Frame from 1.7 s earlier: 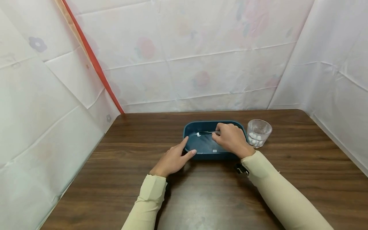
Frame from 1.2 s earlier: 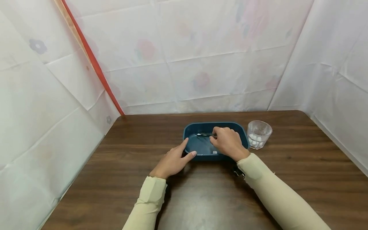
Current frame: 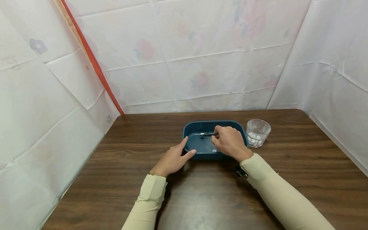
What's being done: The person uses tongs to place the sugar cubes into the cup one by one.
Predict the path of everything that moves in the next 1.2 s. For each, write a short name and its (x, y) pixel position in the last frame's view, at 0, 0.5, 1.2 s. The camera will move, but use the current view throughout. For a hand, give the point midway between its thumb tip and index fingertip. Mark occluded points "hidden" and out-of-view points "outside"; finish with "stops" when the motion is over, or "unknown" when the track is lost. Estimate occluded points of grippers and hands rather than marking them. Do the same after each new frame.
dark metal tongs: (210, 134) (214, 135) (226, 133)
white sugar cube: (202, 134) (205, 134) (217, 132)
right hand: (208, 137) (212, 136) (227, 136)

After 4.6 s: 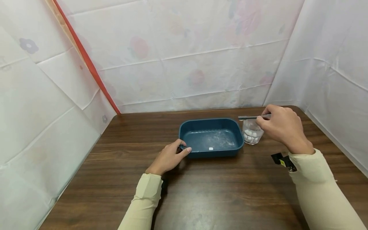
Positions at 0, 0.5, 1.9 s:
dark metal tongs: (253, 117) (257, 116) (258, 123)
white sugar cube: (240, 118) (243, 117) (250, 125)
right hand: (258, 119) (262, 118) (266, 125)

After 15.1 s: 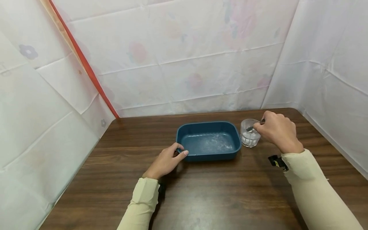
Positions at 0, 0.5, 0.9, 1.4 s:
dark metal tongs: (254, 127) (253, 127) (251, 124) (246, 121)
right hand: (260, 128) (259, 128) (258, 124) (253, 124)

